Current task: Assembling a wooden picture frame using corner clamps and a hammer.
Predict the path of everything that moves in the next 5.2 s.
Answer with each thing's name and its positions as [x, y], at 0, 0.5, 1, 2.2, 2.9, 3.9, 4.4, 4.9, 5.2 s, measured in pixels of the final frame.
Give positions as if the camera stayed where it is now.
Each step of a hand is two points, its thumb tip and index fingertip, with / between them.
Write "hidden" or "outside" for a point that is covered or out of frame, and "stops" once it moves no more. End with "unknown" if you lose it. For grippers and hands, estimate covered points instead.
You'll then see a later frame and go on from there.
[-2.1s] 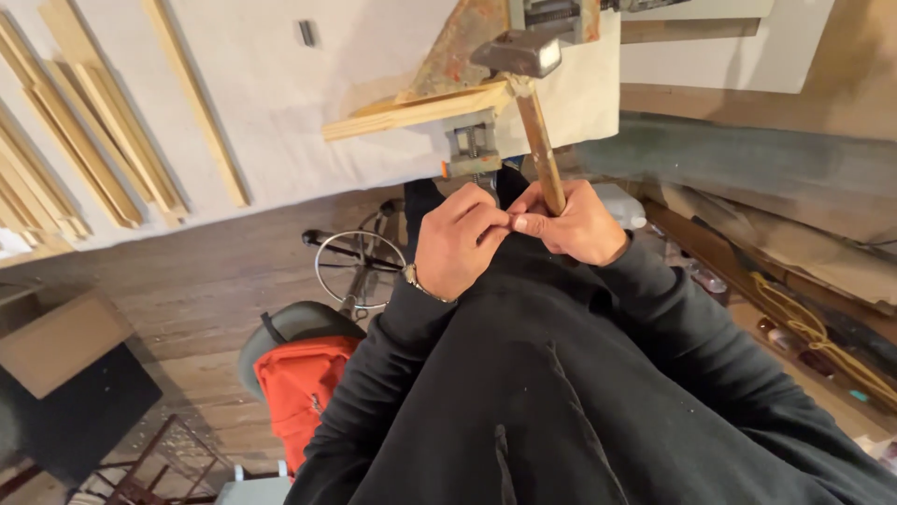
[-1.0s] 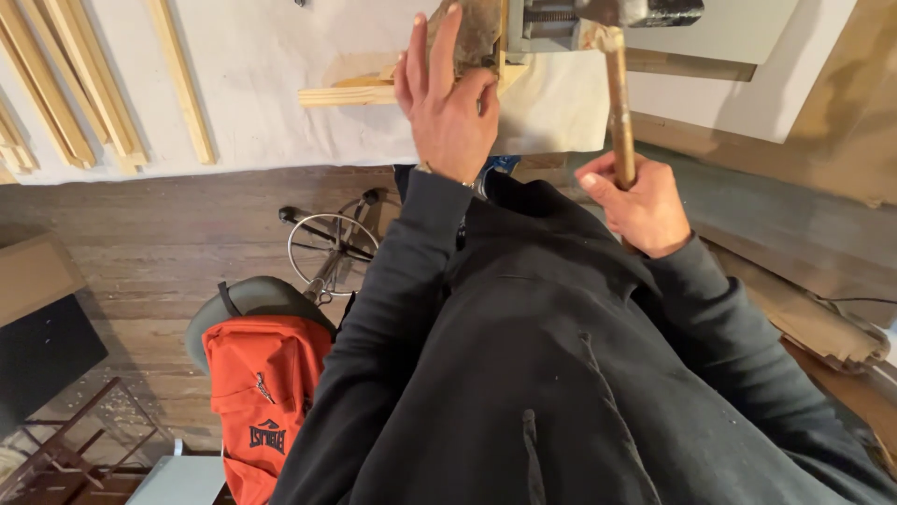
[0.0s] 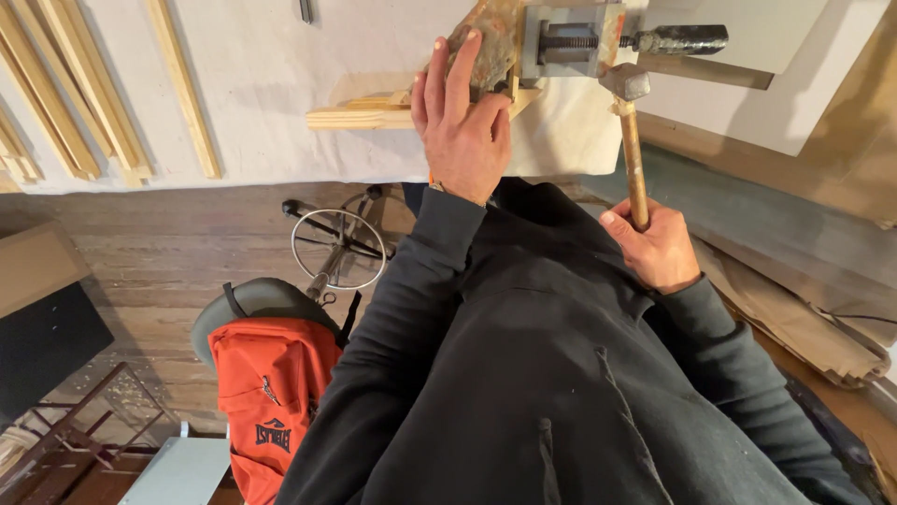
hammer with wooden handle: [631, 144] [631, 142] [642, 125] [571, 147] [641, 171] [580, 133] [588, 123] [583, 128] [558, 130]
left hand: [502, 101]/[500, 114] [505, 99]/[502, 113] [508, 97]/[503, 109] [510, 97]/[503, 107] [482, 124]/[466, 62] [515, 33]/[490, 12] [512, 24]/[489, 9] stops
right hand: [605, 216]/[613, 226] [608, 213]/[618, 223] [620, 210]/[647, 189] [592, 224]/[601, 179] [618, 255]/[627, 225] [600, 239]/[611, 195] [601, 232]/[616, 191] [599, 239]/[612, 201] [591, 234]/[600, 192]

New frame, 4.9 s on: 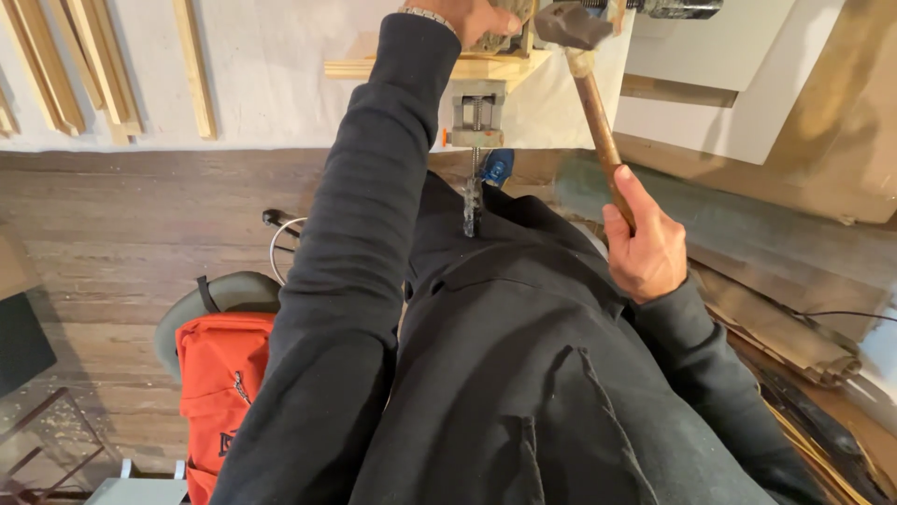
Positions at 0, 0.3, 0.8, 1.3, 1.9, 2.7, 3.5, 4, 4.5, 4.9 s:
hammer with wooden handle: [591, 101] [567, 105] [579, 111] [555, 110] [570, 98] [262, 16] [293, 92] stops
grey metal corner clamp: [479, 107] [479, 107] [479, 107] [479, 107] [479, 107] [479, 107] [569, 145] [567, 143] [558, 128] [549, 123]
left hand: [519, 22]/[499, 7] [516, 25]/[495, 13] [511, 26]/[488, 8] [511, 21]/[487, 13] [523, 91]/[511, 33] [272, 69]/[252, 22] [467, 225]/[456, 210] [476, 237]/[473, 225] [431, 218]/[419, 197] [401, 191]/[422, 205]
right hand: [607, 207]/[621, 166] [600, 205]/[609, 160] [603, 207]/[612, 167] [584, 200]/[592, 158] [533, 222]/[552, 213] [576, 145]/[586, 129] [652, 214]/[674, 217] [651, 192]/[674, 197] [680, 180]/[645, 213] [672, 178]/[661, 178]

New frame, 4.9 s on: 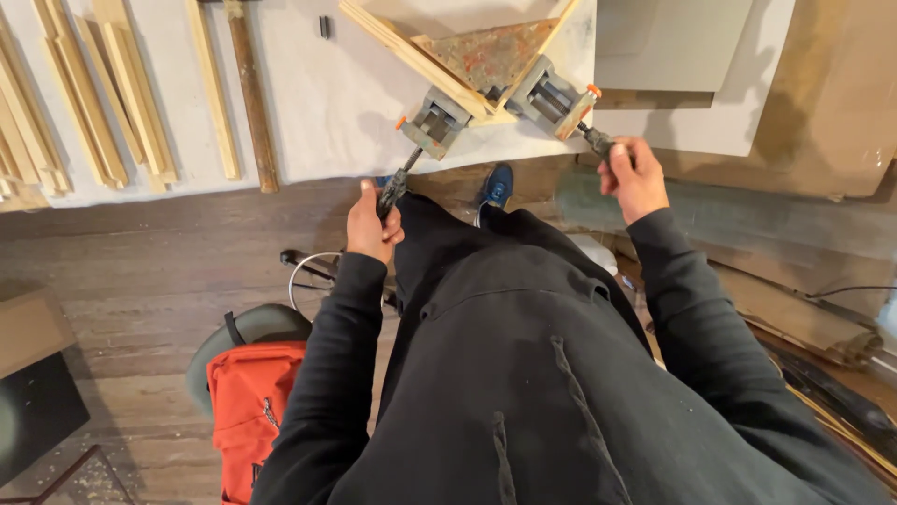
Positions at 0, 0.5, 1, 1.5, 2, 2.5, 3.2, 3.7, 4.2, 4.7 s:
grey metal corner clamp: [502, 104] [502, 104] [501, 110] [494, 97] [492, 99] [495, 90] [481, 113] stops
triangular speckled stone block: [491, 56] [491, 56] [491, 56] [491, 56] [476, 26] [521, 18] stops
L-shaped wooden frame piece: [500, 107] [500, 107] [500, 107] [500, 107] [500, 107] [496, 94] [573, 3] [516, 116] [493, 140] [483, 155]
left hand: [367, 183]/[389, 196] [374, 185]/[387, 204] [469, 144]/[418, 92] [465, 128]/[424, 89] [467, 131]/[427, 89] [468, 129]/[429, 89] [496, 135]/[430, 70] [439, 216]/[436, 198] [430, 232]/[427, 215] [438, 235]/[431, 247]
right hand: [621, 143]/[612, 146] [619, 162]/[618, 146] [526, 125]/[566, 65] [517, 113]/[551, 54] [508, 76]/[509, 5] [594, 31]/[569, 22] outside [505, 131]/[489, 114] [552, 87]/[513, 93] [557, 105]/[517, 87]

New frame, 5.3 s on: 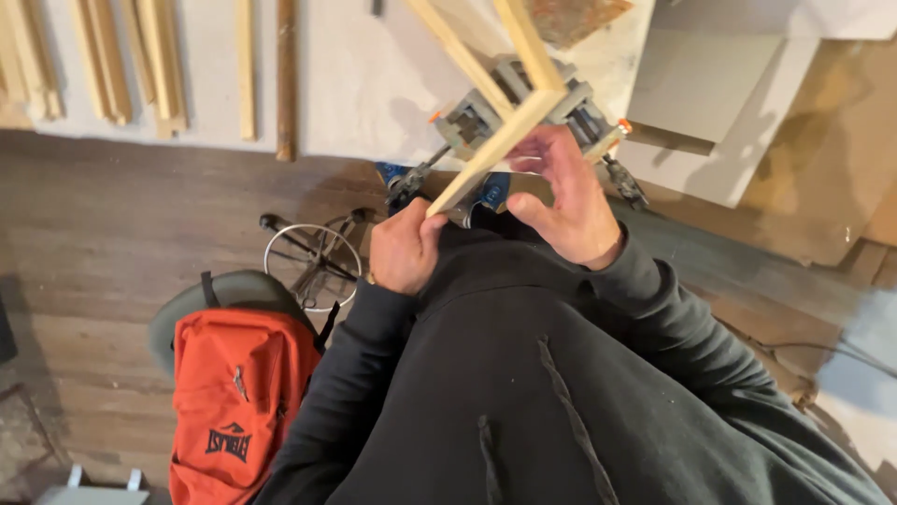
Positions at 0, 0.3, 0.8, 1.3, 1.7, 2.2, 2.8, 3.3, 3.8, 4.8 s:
L-shaped wooden frame piece: [526, 119] [504, 92] [332, 89] [226, 35] [249, 18] [286, 8] stops
thin wooden strip: [245, 67] [245, 67] [245, 67] [245, 67] [245, 67] [245, 67] outside [487, 19] [640, 96] [683, 180]
left hand: [440, 211]/[431, 223] [465, 222]/[448, 199] [294, 224]/[277, 199] [254, 133]/[235, 125] [268, 119]/[248, 105] [300, 94]/[272, 64] [283, 89]/[262, 59] [379, 93]/[380, 65] [501, 104]/[497, 82] [573, 170]/[575, 174]
right hand: [505, 200]/[508, 155] [454, 163]/[453, 129] [316, 202]/[293, 188] [384, 176]/[383, 178] [446, 190]/[449, 204] [495, 189]/[499, 203] [555, 171]/[560, 152] [528, 217]/[535, 226] [524, 202]/[524, 226] [568, 195]/[574, 169]

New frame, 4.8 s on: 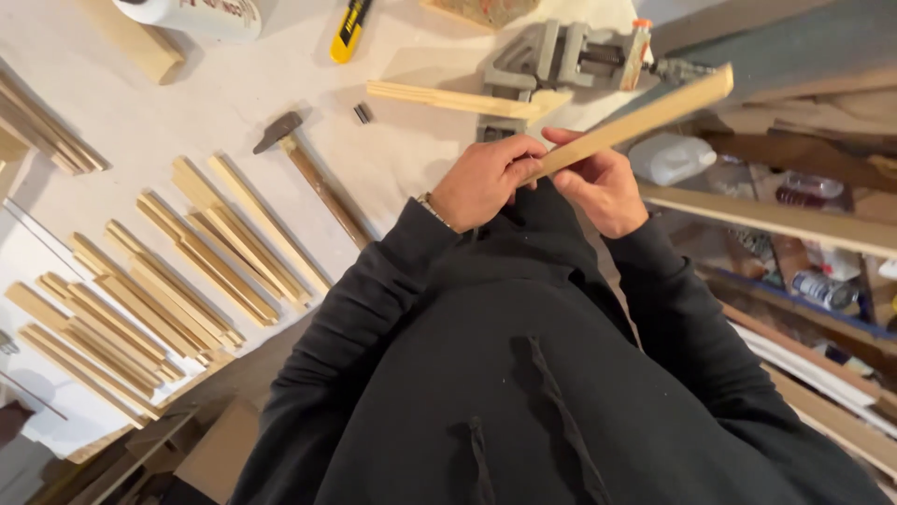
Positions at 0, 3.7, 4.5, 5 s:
thin wooden strip: [624, 126] [503, 43] [479, 118] [479, 118]
thin wooden strip: hidden hidden [452, 210] [428, 211]
left hand: [532, 160]/[542, 156] [389, 3]/[377, 1] [424, 217]/[424, 183] [406, 216]/[400, 183]
right hand: [557, 172]/[550, 135] [521, 114]/[541, 111] [448, 229]/[444, 189] [457, 238]/[453, 202]

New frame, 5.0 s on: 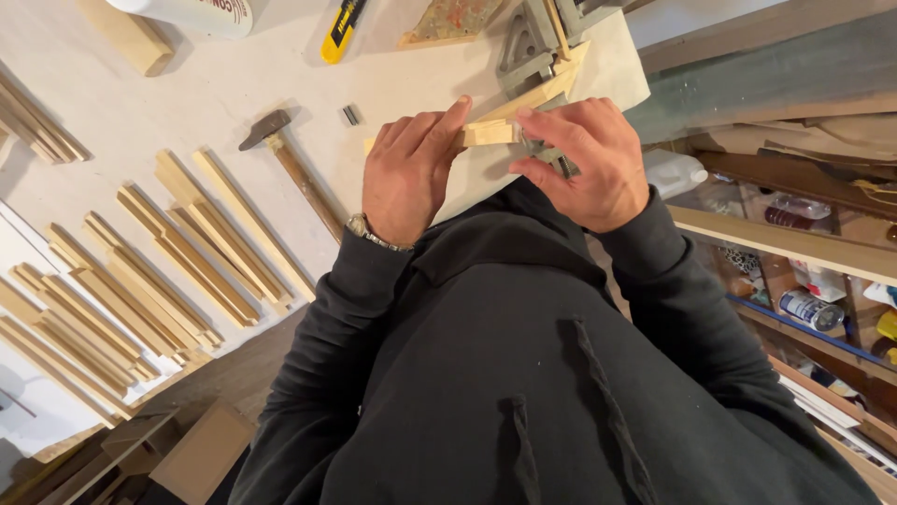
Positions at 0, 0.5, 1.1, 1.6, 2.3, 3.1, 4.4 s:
grey metal corner clamp: [544, 59] [544, 59] [544, 59] [544, 59] [544, 59] [544, 59] [537, 76]
thin wooden strip: [488, 133] [485, 137] [488, 135] [491, 133] [506, 137] [509, 118] [521, 78]
left hand: [462, 141]/[465, 97] [461, 147]/[464, 100] [459, 154]/[461, 101] [462, 149]/[464, 98] [478, 151]/[481, 102] [492, 154]/[493, 99] [502, 90]/[499, 85]
right hand: [515, 163]/[523, 113] [507, 178]/[514, 130] [515, 193]/[532, 147] [515, 186]/[527, 135] [575, 147]/[556, 90] [537, 195]/[552, 91] [585, 177]/[588, 213]

